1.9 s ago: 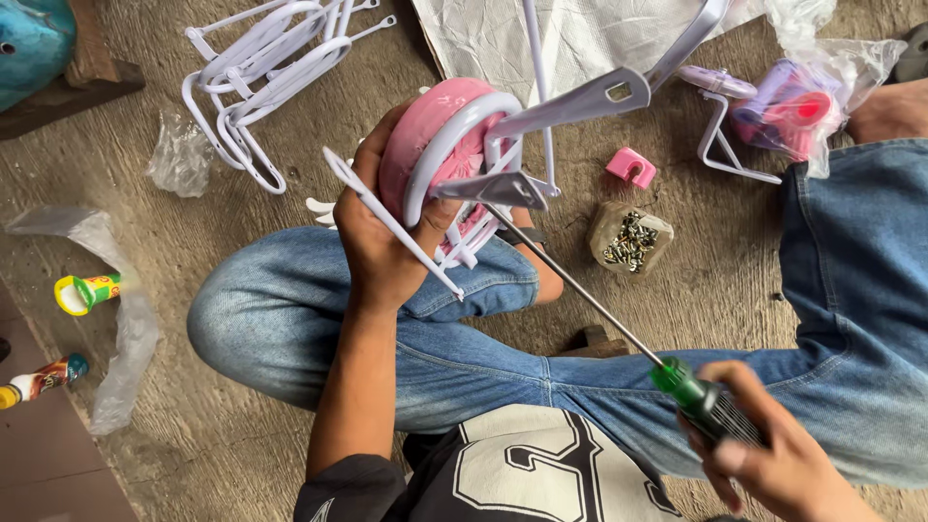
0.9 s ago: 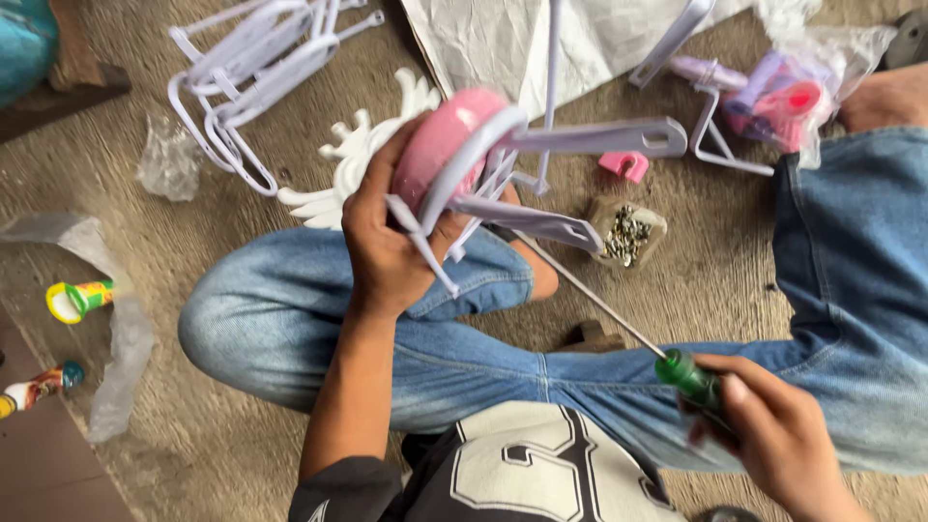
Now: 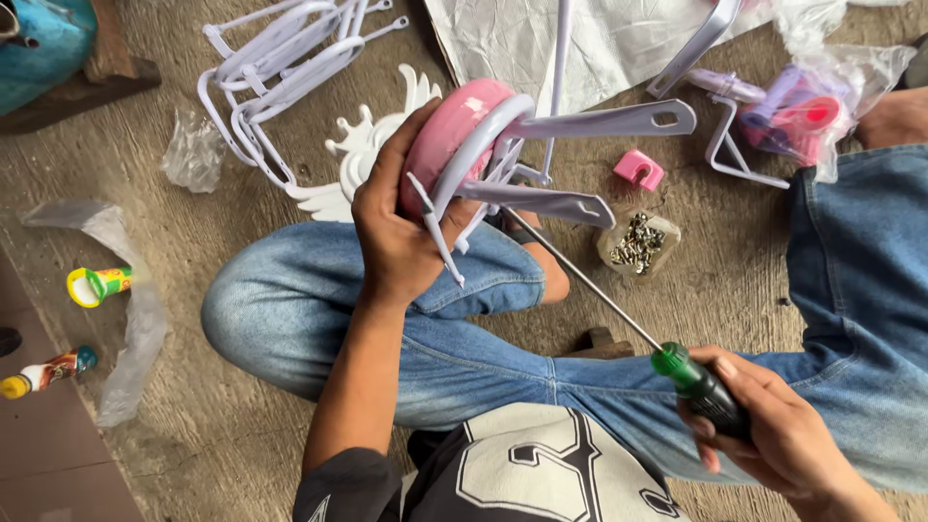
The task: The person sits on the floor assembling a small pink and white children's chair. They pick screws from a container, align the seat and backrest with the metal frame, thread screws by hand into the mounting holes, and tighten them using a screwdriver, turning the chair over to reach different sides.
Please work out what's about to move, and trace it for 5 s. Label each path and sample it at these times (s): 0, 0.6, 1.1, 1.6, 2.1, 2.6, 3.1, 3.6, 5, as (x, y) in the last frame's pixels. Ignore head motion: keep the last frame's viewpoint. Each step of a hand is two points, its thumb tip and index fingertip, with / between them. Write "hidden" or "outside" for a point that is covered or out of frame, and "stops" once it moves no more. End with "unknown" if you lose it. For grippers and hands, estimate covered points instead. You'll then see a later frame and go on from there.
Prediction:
pink and white children's chair: (470, 157) (477, 160) (486, 160) (500, 164) (569, 222) (591, 268) (599, 251) (564, 271) (597, 288)
green-handled screwdriver: (667, 357) (687, 367) (693, 365) (705, 371) hidden hidden hidden hidden hidden
left hand: (485, 189)/(434, 113) (489, 199)/(438, 116) (499, 198)/(449, 120) (508, 201)/(463, 111) (605, 296)/(648, 242) (619, 372)/(680, 358) (512, 157)/(526, 126) (516, 148)/(544, 149) (587, 233)/(592, 203)
right hand: (723, 377)/(677, 363) (742, 402)/(709, 367) (702, 404)/(723, 361) (756, 406)/(730, 375) (702, 278)/(735, 234) (643, 240)/(596, 204) (646, 299)/(666, 178) (639, 226)/(615, 204) (675, 236)/(626, 217)

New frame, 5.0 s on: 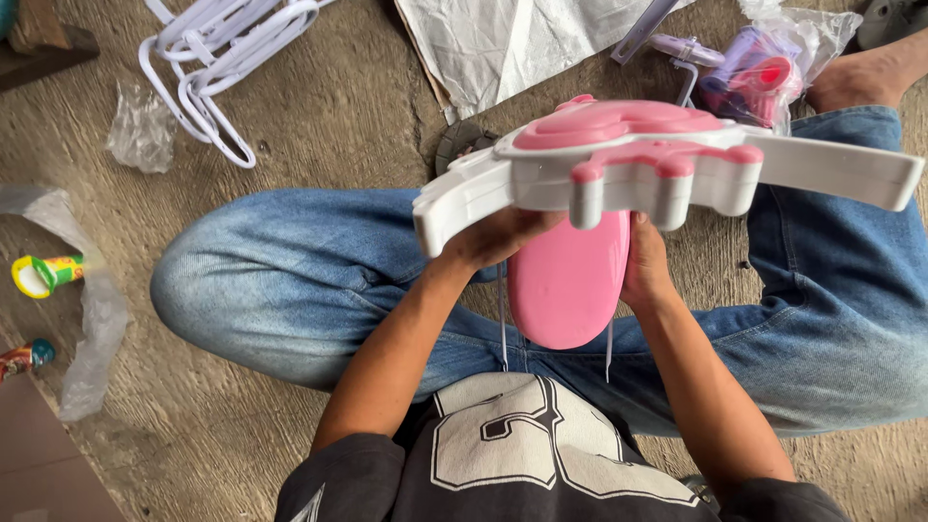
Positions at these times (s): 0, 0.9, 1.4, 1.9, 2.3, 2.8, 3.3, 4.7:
pink and white children's chair: (568, 254) (541, 205) (541, 188) (567, 168) (568, 169) (566, 169) (582, 167) (564, 277)
left hand: (556, 196)/(562, 168) (508, 107)/(500, 133) (454, 107)/(483, 114) (509, 219)/(527, 216) (519, 223)/(535, 209) (499, 207)/(523, 200) (493, 143)/(520, 120) (444, 249)/(525, 231)
right hand: (643, 200)/(597, 184) (623, 176)/(571, 160) (594, 218)/(588, 156) (617, 200)/(594, 169) (611, 205)/(592, 176) (617, 199)/(593, 166) (590, 191)/(548, 190) (639, 270)/(605, 260)

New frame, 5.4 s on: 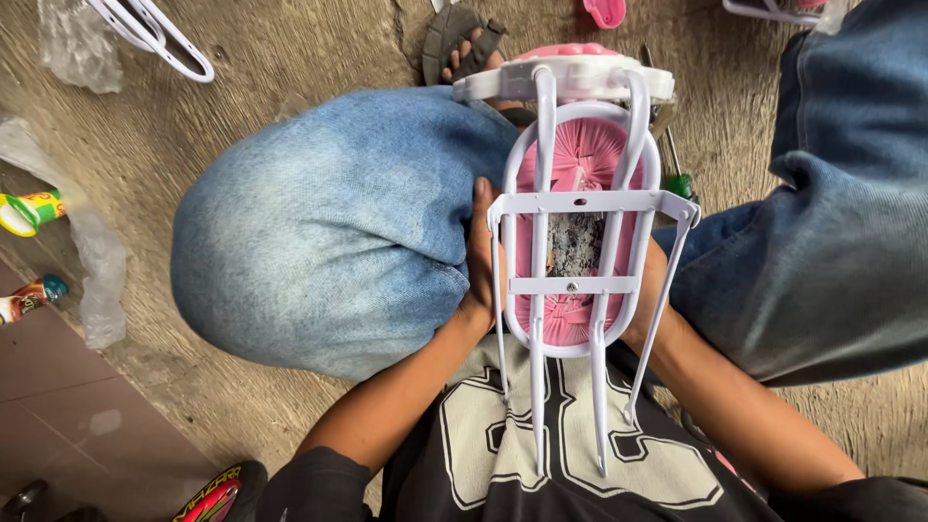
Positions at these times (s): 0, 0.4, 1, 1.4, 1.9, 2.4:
pink and white children's chair: (577, 232) (576, 230) (584, 186) (685, 103) (652, 75) (639, 72)
left hand: (478, 188)/(539, 219) (475, 204)/(520, 199) (481, 143)/(534, 155) (547, 129)/(607, 25) (569, 139)/(579, 34) (557, 131)/(559, 50)
right hand: (616, 212)/(575, 199) (619, 215)/(577, 200) (662, 208)/(617, 181) (671, 171)/(662, 136) (723, 79)/(817, 26) (697, 109)/(749, 26)

